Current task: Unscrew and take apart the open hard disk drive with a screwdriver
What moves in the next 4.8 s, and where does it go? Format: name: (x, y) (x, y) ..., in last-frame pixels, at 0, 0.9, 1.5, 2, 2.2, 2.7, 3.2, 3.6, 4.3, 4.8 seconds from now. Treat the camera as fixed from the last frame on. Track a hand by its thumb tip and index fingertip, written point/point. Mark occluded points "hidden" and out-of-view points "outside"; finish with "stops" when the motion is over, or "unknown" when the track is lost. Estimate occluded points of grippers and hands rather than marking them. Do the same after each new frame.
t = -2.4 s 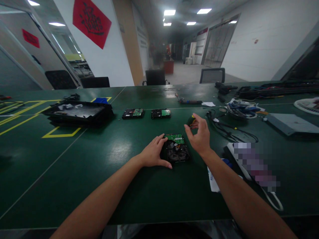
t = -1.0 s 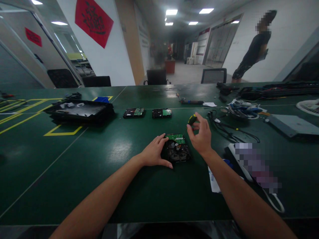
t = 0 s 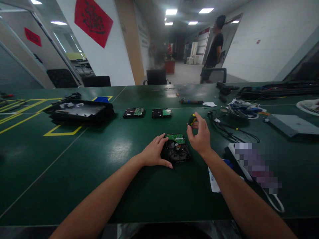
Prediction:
right hand: (190, 126)/(196, 112) (190, 127)/(196, 112) (190, 127)/(195, 112) (190, 127)/(196, 112) (190, 127)/(197, 112) (191, 126)/(197, 112) (192, 126)/(196, 111) (189, 127)/(193, 113) stops

